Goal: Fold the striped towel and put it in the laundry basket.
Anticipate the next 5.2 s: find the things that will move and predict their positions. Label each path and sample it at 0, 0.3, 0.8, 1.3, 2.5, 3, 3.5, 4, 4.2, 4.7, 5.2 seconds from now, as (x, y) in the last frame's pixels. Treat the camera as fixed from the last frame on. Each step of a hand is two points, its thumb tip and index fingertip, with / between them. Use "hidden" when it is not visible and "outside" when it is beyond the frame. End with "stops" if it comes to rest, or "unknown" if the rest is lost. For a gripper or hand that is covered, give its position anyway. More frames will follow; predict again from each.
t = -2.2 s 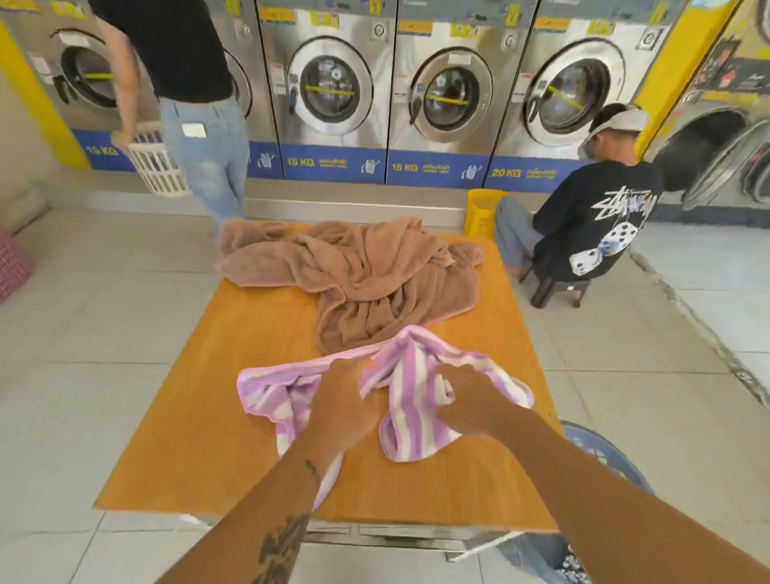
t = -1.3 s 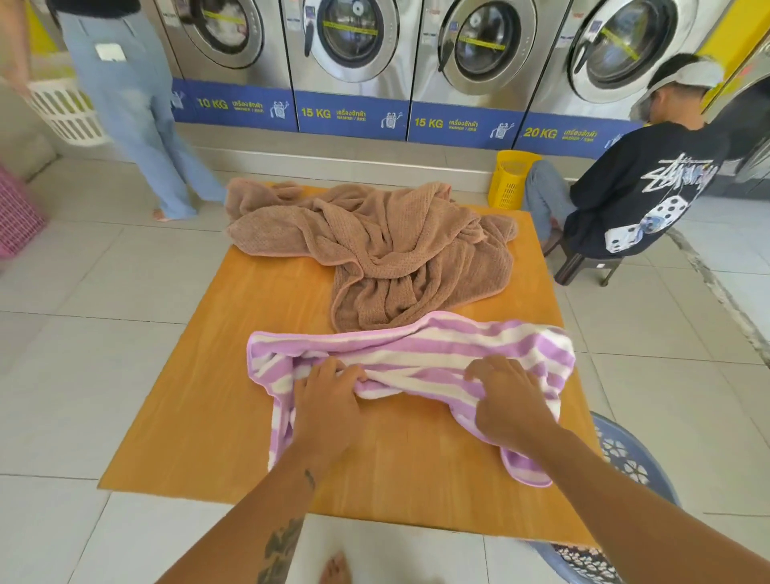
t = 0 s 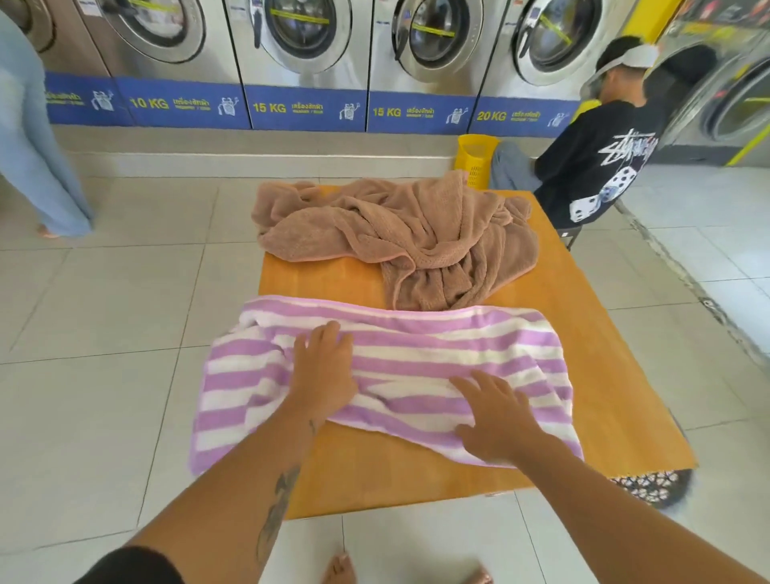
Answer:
purple and white striped towel: (385, 371) (397, 379) (411, 377) (442, 409) (427, 379) (594, 346) (629, 262) (623, 188) (580, 293) (523, 421) (501, 378)
left hand: (348, 367)/(348, 334) (411, 424)/(406, 369) (451, 420)/(456, 400) (394, 485)/(374, 465) (358, 401)/(357, 388) (503, 303)/(504, 287) (495, 227)/(500, 224) (446, 120)/(442, 121) (434, 330)/(439, 336) (406, 433)/(397, 454) (391, 336)/(399, 344)
right hand: (459, 423)/(452, 372) (506, 460)/(512, 408) (570, 424)/(541, 391) (520, 380)/(483, 354) (464, 303)/(428, 312) (637, 255)/(631, 245) (699, 165)/(725, 174) outside (704, 253)/(714, 257) (626, 388)/(623, 391) (578, 318)/(578, 324)

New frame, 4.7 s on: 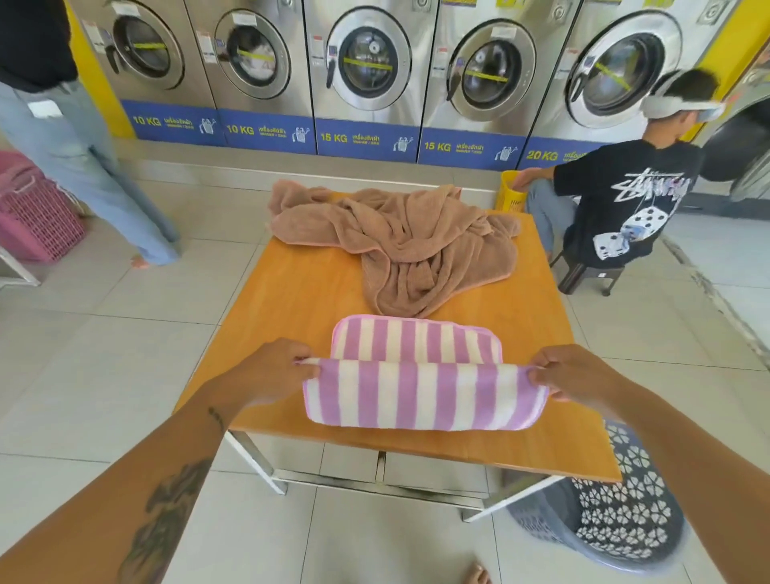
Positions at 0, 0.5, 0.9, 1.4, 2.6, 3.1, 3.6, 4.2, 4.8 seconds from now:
purple and white striped towel: (419, 379) (416, 360) (410, 376) (360, 379) (344, 366) (343, 369) (344, 375) (360, 423) (565, 422)
left hand: (315, 366)/(299, 377) (333, 298)/(338, 306) (386, 358)/(371, 343) (319, 391)/(336, 362) (299, 351)/(296, 337) (320, 338)/(314, 325) (300, 350)/(286, 317) (326, 425)/(325, 382) (559, 404)/(572, 361)
right hand: (531, 374)/(527, 376) (513, 314)/(510, 318) (474, 342)/(458, 317) (416, 392)/(415, 369) (370, 335)/(360, 307) (365, 322)/(361, 293) (385, 336)/(375, 317) (390, 416)/(379, 359) (650, 439)/(622, 407)

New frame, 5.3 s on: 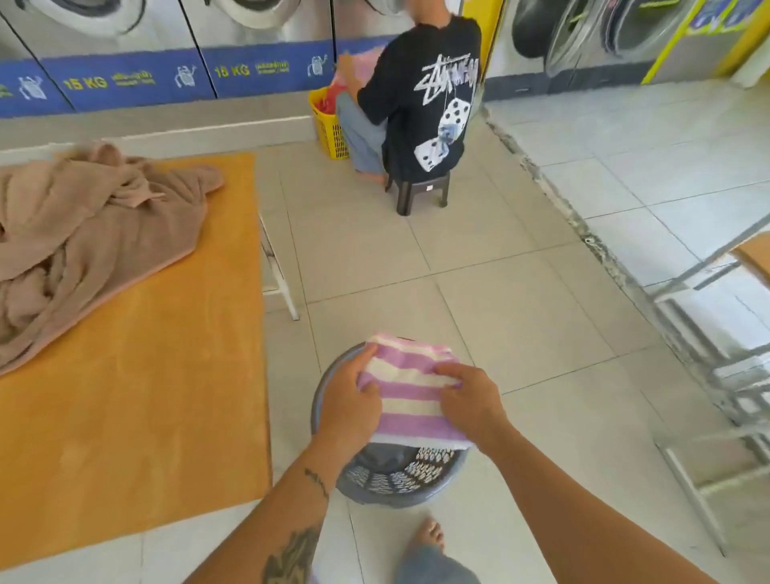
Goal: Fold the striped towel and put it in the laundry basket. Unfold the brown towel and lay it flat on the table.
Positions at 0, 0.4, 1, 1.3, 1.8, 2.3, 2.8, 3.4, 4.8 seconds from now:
purple and white striped towel: (411, 393) (399, 422) (392, 429) (393, 432) (393, 432) hidden hidden hidden hidden
brown towel: (78, 241) (78, 241) (78, 241) (78, 241) (78, 241) (78, 241) (78, 241) (52, 251) (39, 322)
left hand: (368, 385)/(381, 342) (375, 401)/(381, 381) (373, 424)/(376, 413) (379, 393)/(388, 383) (351, 340)/(363, 329) outside outside outside outside
right hand: (458, 388)/(430, 368) (429, 413)/(415, 400) (412, 414)/(409, 403) (424, 392)/(415, 381) (425, 330)/(407, 317) (148, 329)/(116, 315) outside (37, 359)/(35, 324) outside

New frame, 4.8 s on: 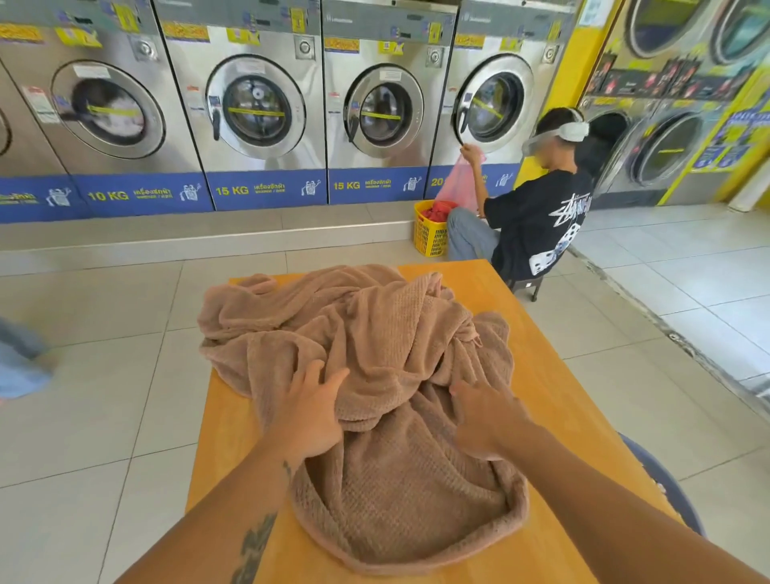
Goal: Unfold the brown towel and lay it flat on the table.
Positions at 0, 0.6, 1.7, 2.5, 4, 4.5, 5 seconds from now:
brown towel: (379, 397) (370, 413) (349, 385) (334, 402) (366, 388) (361, 386) (378, 401)
left hand: (335, 412)/(348, 361) (281, 454)/(259, 428) (263, 344)/(259, 319) (276, 332)/(272, 301) (276, 294)/(283, 294) (303, 303)/(304, 296) (365, 342)/(350, 326)
right hand: (452, 422)/(451, 396) (423, 391)/(407, 344) (319, 313)/(305, 313) (298, 307)/(285, 295) (373, 310)/(365, 294) (393, 281)/(400, 263) (478, 333)/(478, 313)

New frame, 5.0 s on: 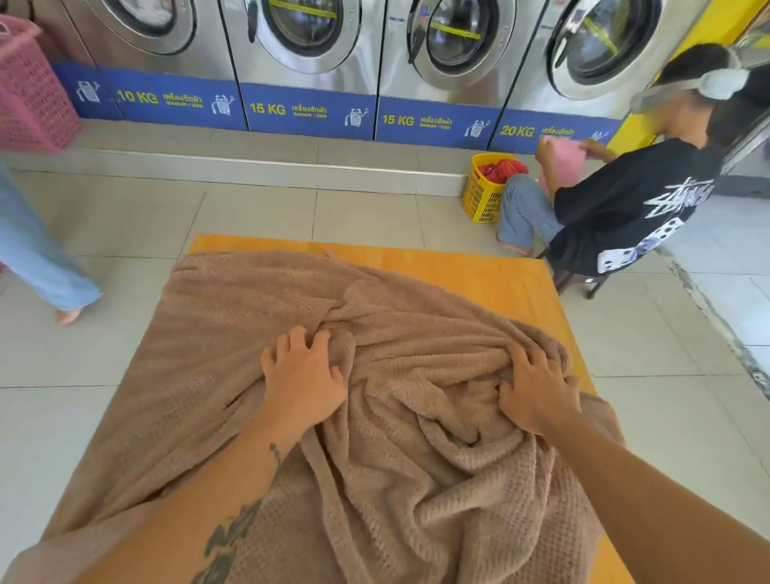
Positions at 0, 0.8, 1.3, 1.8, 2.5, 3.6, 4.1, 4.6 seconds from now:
brown towel: (355, 421) (417, 480) (416, 506) (441, 523) (566, 547) outside (526, 513) (529, 448)
left hand: (338, 363)/(326, 333) (561, 536)/(532, 513) (598, 577)/(591, 562) outside outside outside outside/(600, 582) (655, 544)/(614, 542)
right hand: (502, 378)/(510, 345) (655, 541)/(638, 481) outside/(695, 550) (685, 573)/(655, 555) (769, 529)/(729, 480) (686, 480)/(650, 436) (621, 370)/(591, 347) (588, 281)/(580, 277)

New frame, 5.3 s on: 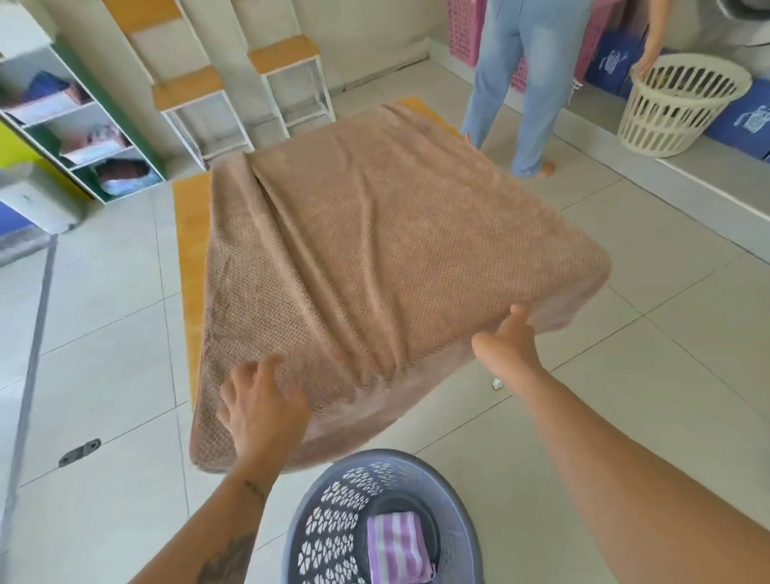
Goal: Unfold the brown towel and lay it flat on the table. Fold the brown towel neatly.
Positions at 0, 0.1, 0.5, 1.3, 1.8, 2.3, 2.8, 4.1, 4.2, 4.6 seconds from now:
brown towel: (379, 265) (375, 266) (321, 290) (277, 254) (273, 195) (242, 195) (213, 208) (297, 199) (297, 199) (336, 198)
left hand: (282, 400)/(273, 365) (231, 422)/(213, 384) (198, 431)/(191, 434) (108, 260)/(130, 256) (159, 175)/(180, 177) (190, 182)/(205, 177) (141, 182)/(150, 188) (299, 94)/(297, 101) (318, 94)/(318, 102) (382, 101)/(388, 104)
right hand: (481, 344)/(507, 304) (443, 353)/(462, 314) (309, 418)/(341, 379) (206, 267)/(223, 240) (195, 191)/(207, 192) (182, 195)/(178, 198) (170, 212)/(186, 211) (278, 136)/(302, 138) (290, 138)/(315, 138) (325, 132)/(354, 125)

